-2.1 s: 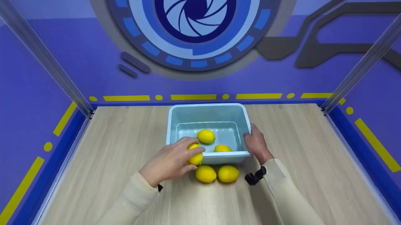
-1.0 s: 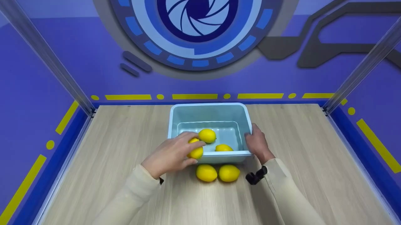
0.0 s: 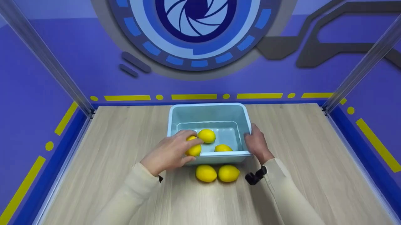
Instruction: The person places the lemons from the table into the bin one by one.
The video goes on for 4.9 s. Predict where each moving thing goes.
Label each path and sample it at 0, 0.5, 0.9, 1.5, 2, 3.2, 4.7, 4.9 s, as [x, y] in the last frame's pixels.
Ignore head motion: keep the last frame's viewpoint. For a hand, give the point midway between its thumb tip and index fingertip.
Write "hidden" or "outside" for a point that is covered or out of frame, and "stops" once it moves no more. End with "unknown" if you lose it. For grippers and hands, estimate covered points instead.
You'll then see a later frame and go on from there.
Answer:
yellow lemon: [193, 146] [192, 144] [193, 142] [193, 140] [193, 138] [190, 134] [187, 133] [186, 134]
left hand: [202, 153] [201, 151] [202, 149] [201, 147] [201, 145] [198, 140] stops

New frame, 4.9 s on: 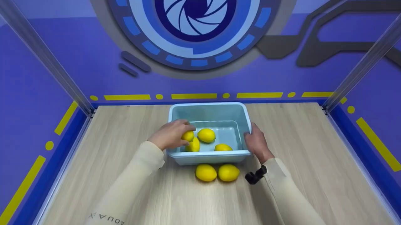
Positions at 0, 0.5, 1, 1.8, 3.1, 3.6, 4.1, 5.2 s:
yellow lemon: [186, 133] [183, 134] [189, 131] [194, 132] stops
left hand: [195, 140] [191, 138] [190, 136] [194, 140] [198, 145] [200, 148] [202, 151] [206, 159]

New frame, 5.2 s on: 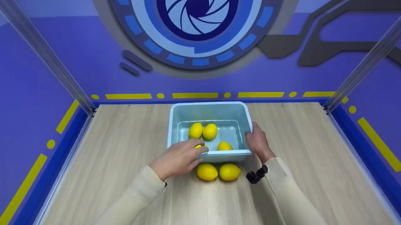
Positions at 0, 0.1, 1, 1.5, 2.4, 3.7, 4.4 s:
left hand: [207, 158] [207, 159] [210, 164] [211, 170] [213, 176] [213, 181] [213, 181]

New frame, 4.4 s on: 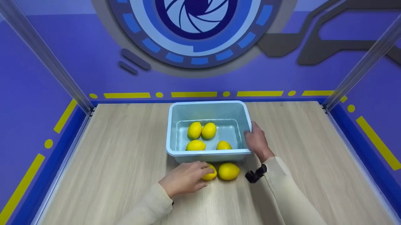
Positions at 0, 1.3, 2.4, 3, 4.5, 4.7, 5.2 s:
yellow lemon: [207, 171] [208, 171] [206, 174] [205, 183] stops
left hand: [213, 180] [213, 181] [214, 180] [212, 186] stops

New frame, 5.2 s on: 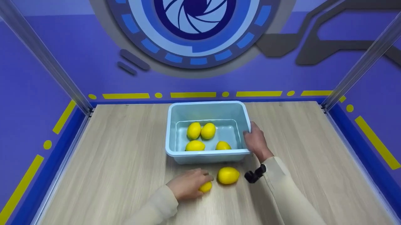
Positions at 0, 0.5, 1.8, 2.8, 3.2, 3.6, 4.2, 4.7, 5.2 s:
yellow lemon: [204, 184] [203, 184] [204, 181] [207, 178] [207, 176] [208, 176] [209, 173] [210, 172] [210, 169]
left hand: [211, 188] [210, 188] [211, 185] [213, 183] [213, 181] [214, 181] [217, 178] [218, 177] [218, 174]

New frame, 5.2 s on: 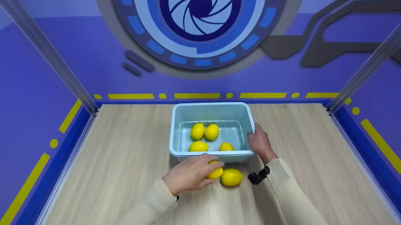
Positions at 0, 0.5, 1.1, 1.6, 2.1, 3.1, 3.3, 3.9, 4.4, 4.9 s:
yellow lemon: [214, 170] [215, 168] [216, 167] [216, 164] [216, 162] [216, 159] [215, 158] [216, 153] [217, 151] [216, 143]
left hand: [221, 175] [223, 175] [224, 172] [223, 169] [224, 168] [223, 164] [223, 163] [224, 158] [226, 155] [226, 151]

